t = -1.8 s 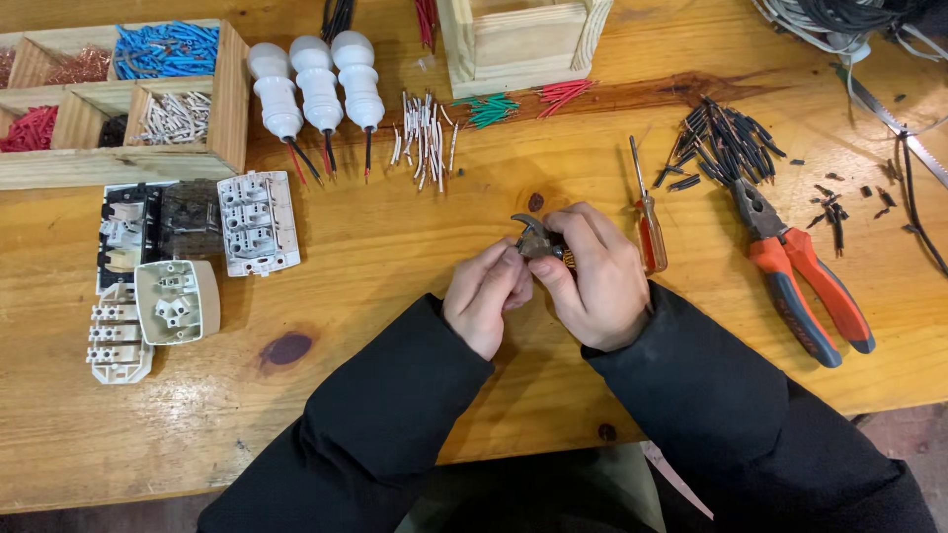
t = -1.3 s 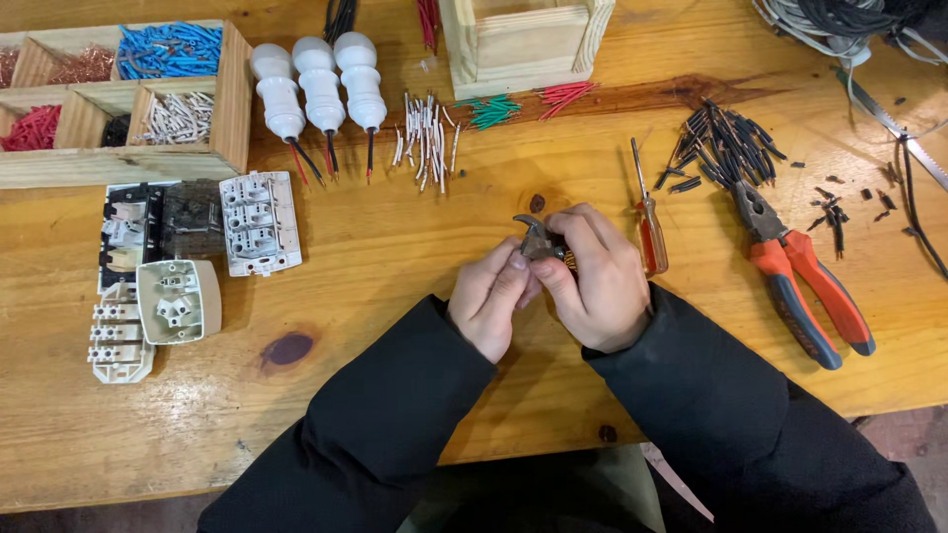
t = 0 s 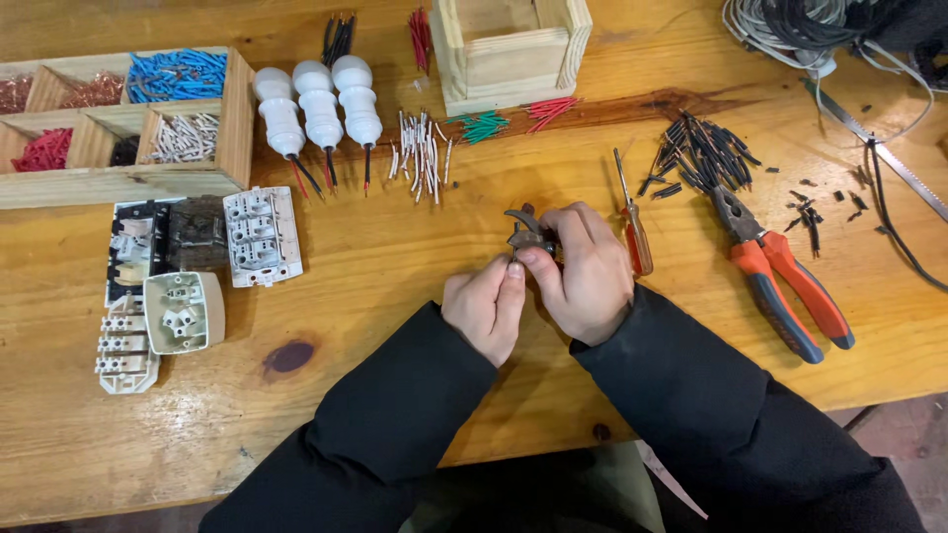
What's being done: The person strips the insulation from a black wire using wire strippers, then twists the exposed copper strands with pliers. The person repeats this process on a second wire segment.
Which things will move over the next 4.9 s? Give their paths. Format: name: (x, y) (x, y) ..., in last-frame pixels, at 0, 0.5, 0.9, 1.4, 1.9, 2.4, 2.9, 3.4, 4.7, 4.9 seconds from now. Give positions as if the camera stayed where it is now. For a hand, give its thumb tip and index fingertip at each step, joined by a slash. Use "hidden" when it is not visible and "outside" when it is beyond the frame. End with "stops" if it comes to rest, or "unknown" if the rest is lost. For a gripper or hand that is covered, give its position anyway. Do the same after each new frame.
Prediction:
orange-handled cutting shears: (539, 238) (540, 237) (558, 244) (553, 246) (540, 242) (540, 240) (541, 237) (542, 233) (547, 243) (545, 244)
left hand: (511, 260)/(516, 295) (512, 261)/(513, 298) (501, 255)/(522, 269) (506, 255)/(525, 261) (518, 253)/(534, 263) (509, 253)/(529, 269) (511, 257)/(523, 274) (514, 267)/(521, 272) (520, 270)/(530, 267) (522, 273)/(529, 267)
right hand: (524, 246)/(542, 226) (529, 244)/(545, 223) (541, 262)/(547, 230) (540, 267)/(546, 238) (532, 261)/(542, 232) (530, 256)/(544, 233) (531, 247)/(548, 231) (531, 240)/(548, 224) (544, 255)/(546, 241) (541, 255)/(546, 241)

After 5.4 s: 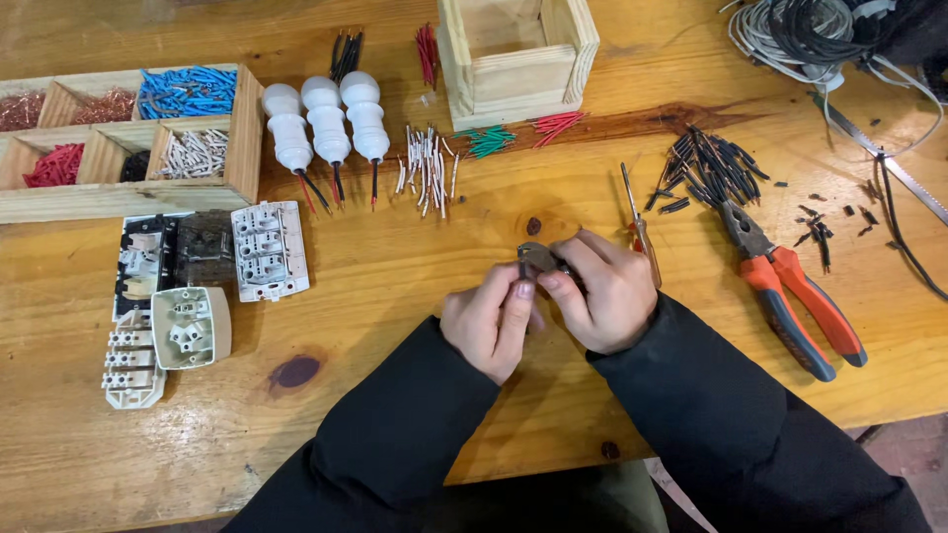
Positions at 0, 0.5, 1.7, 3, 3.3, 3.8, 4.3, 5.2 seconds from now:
orange-handled cutting shears: (550, 261) (551, 256) (541, 251) (549, 270) (545, 276) (542, 278) (628, 191) (671, 217)
short black wire: (523, 271) (520, 266) (517, 267) hidden hidden hidden hidden (547, 273)
left hand: (525, 284)/(537, 280) (511, 284)/(528, 297) (512, 281)/(519, 282) (532, 286)/(540, 293) (525, 278)/(535, 290) (526, 280)/(529, 292) (583, 364)/(564, 377) (539, 281)/(549, 302)
right hand: (549, 273)/(551, 257) (544, 266)/(552, 248) (532, 262)/(546, 239) (539, 288)/(541, 256) (537, 300)/(538, 260) (530, 303)/(538, 263) (611, 205)/(603, 212) (743, 187)/(633, 202)

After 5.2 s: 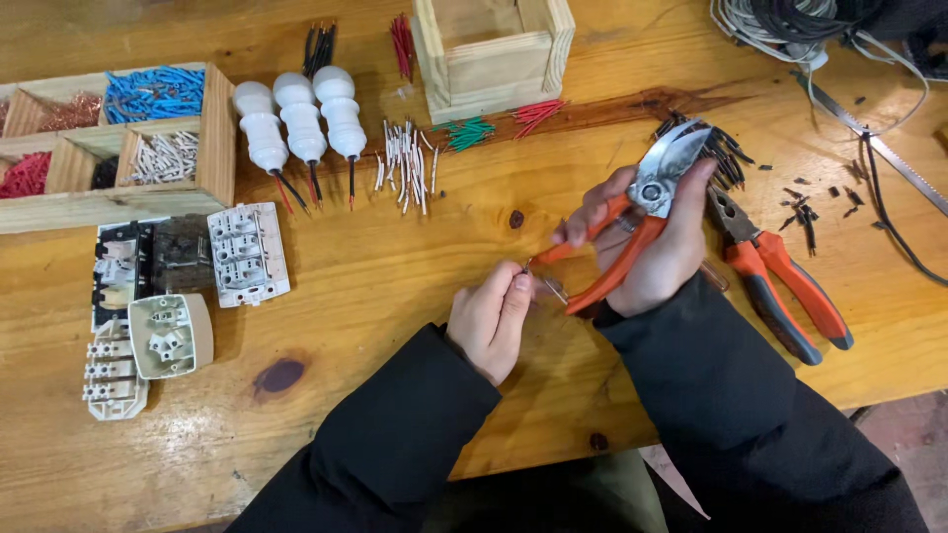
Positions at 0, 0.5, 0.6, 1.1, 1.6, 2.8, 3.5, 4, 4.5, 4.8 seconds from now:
orange-handled cutting shears: (646, 207) (658, 209) (665, 204) (550, 257) (538, 260) (660, 212) (664, 222) (722, 255) (658, 286) (629, 297)
short black wire: (526, 268) (521, 265) (519, 262) (503, 273) (501, 273) (519, 269) (525, 276) (533, 282) (537, 291) (539, 290)
orange-handled screwdriver: (711, 275) (711, 275) (711, 275) (711, 275) (711, 275) (711, 275) (711, 275) (711, 275) (711, 275) (644, 266)
left hand: (518, 276)/(529, 297) (516, 267)/(522, 300) (515, 270)/(530, 291) (506, 282)/(513, 268) (505, 280)/(510, 271) (514, 273)/(531, 284) (519, 284)/(536, 292) (527, 286)/(541, 295) (536, 294)/(547, 305) (538, 297)/(547, 306)
right hand: (716, 174)/(607, 193) (736, 180)/(626, 188) (738, 176)/(634, 185) (547, 287)/(541, 247) (538, 282)/(536, 249) (738, 185)/(628, 202) (744, 202)/(624, 203) (681, 278)/(709, 201) (621, 315)/(654, 272) (591, 317)/(619, 284)

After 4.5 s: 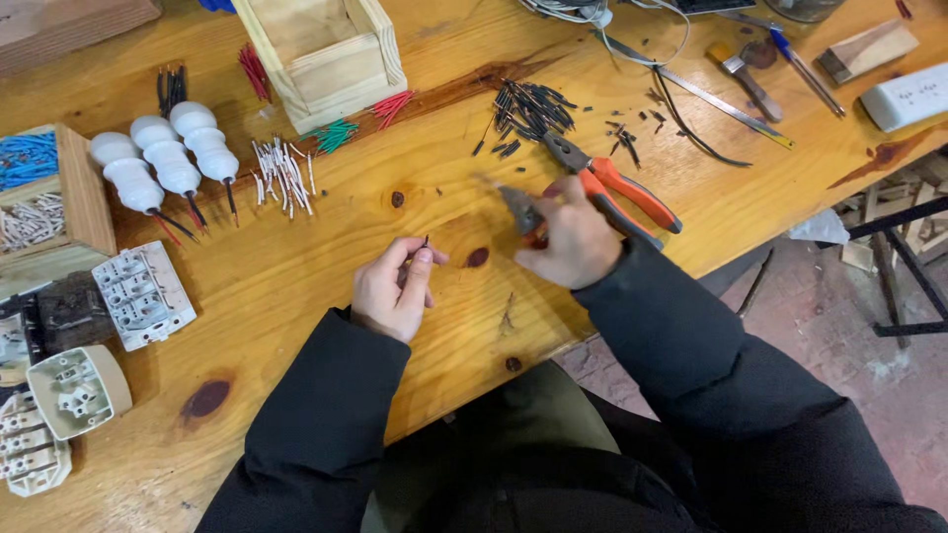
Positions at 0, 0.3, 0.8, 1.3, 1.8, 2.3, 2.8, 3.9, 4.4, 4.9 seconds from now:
orange-handled cutting shears: (530, 222) (506, 235) (541, 239) (547, 208) (531, 197) stops
short black wire: (422, 247) (424, 247) (429, 248) (430, 247) (430, 249) (430, 249) (386, 263) (396, 258) (389, 251) (392, 264)
orange-handled screwdriver: (499, 191) (493, 199) (502, 221) (502, 231) stops
left hand: (421, 249)/(435, 258) (424, 252)/(436, 259) (430, 254)/(439, 261) (432, 255)/(439, 262) (433, 256)/(439, 260) (432, 255)/(438, 260) (386, 268)/(396, 274) (387, 267)/(397, 253) (385, 259)/(392, 248) (389, 264)/(405, 279)
right hand: (514, 258)/(531, 215) (485, 264)/(503, 231) (518, 264)/(529, 229) (528, 231)/(549, 182) (512, 224)/(523, 203) (509, 253)/(521, 234) (397, 260)/(391, 259) (395, 246)/(400, 251) (396, 244)/(392, 246) (395, 248)/(394, 255)

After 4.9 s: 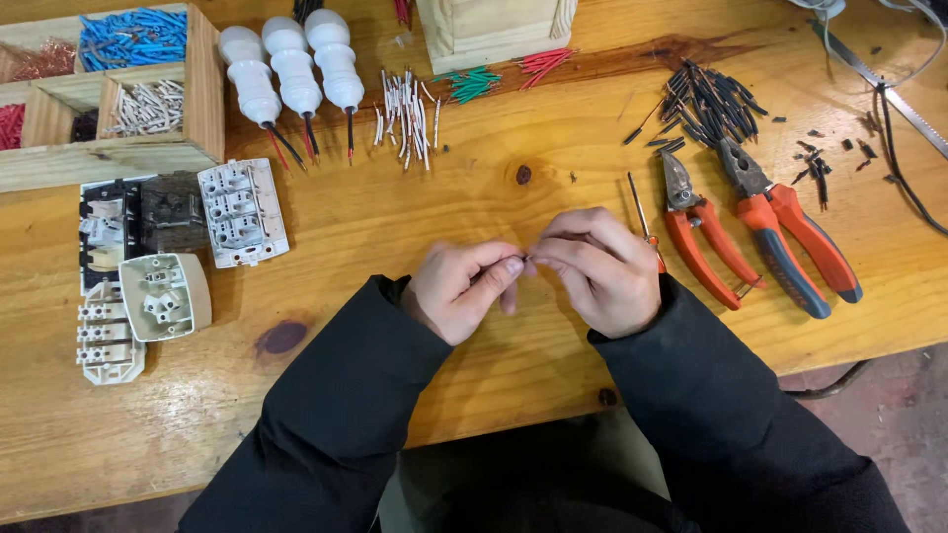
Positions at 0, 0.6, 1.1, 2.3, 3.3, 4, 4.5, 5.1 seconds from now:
short black wire: (524, 258) (525, 255) (524, 251) (683, 288) (585, 279) (561, 273) (552, 270) (549, 269)
orange and grey pliers: (769, 207) (769, 207) (769, 207) (766, 202) (791, 204) (688, 231) (668, 228) (664, 232)
left hand: (520, 256)/(530, 276) (517, 258)/(525, 248) (512, 250)/(527, 243) (718, 286)/(715, 280) (623, 268)/(625, 261) (552, 268)/(566, 273) (540, 274)/(556, 275) (538, 274)/(551, 275)
right hand: (536, 241)/(531, 249) (535, 242)/(535, 252) (538, 240)/(535, 246) (800, 249)/(810, 245) (803, 258)/(807, 230) (703, 196)/(662, 178) (667, 190)/(640, 182) (669, 193)/(640, 191)

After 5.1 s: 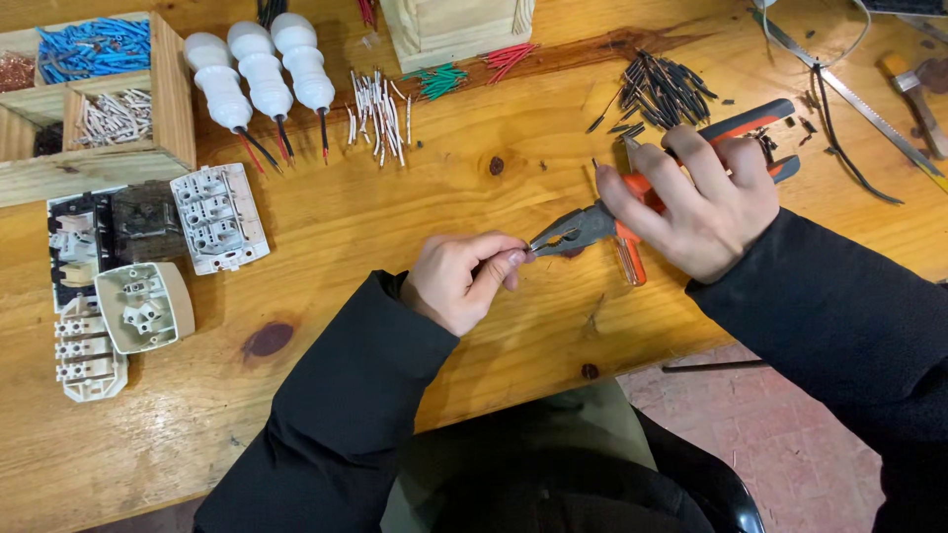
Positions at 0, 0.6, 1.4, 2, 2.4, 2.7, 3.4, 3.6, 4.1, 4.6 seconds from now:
short black wire: (526, 250) (518, 239) (523, 245) (521, 234) (529, 242) (529, 247) (538, 273) (538, 274) (535, 281) (537, 261)
orange and grey pliers: (631, 210) (622, 216) (626, 233) (633, 224) (633, 197) (638, 197) stops
left hand: (516, 256)/(528, 256) (508, 244)/(513, 236) (500, 248)/(518, 241) (508, 244)/(519, 232) (515, 245)/(528, 247) (518, 251)/(532, 268) (529, 272)/(534, 306) (531, 271)/(532, 308) (531, 269)/(533, 306) (531, 265)/(545, 283)
right hand: (630, 169)/(605, 169) (607, 186)/(599, 177) (619, 247)/(630, 237) (640, 223)/(600, 190) (626, 156)/(619, 143) (638, 145)/(618, 140) (604, 163)/(601, 158) (601, 165)/(602, 163) (618, 151)/(607, 165) (640, 141)/(617, 157)

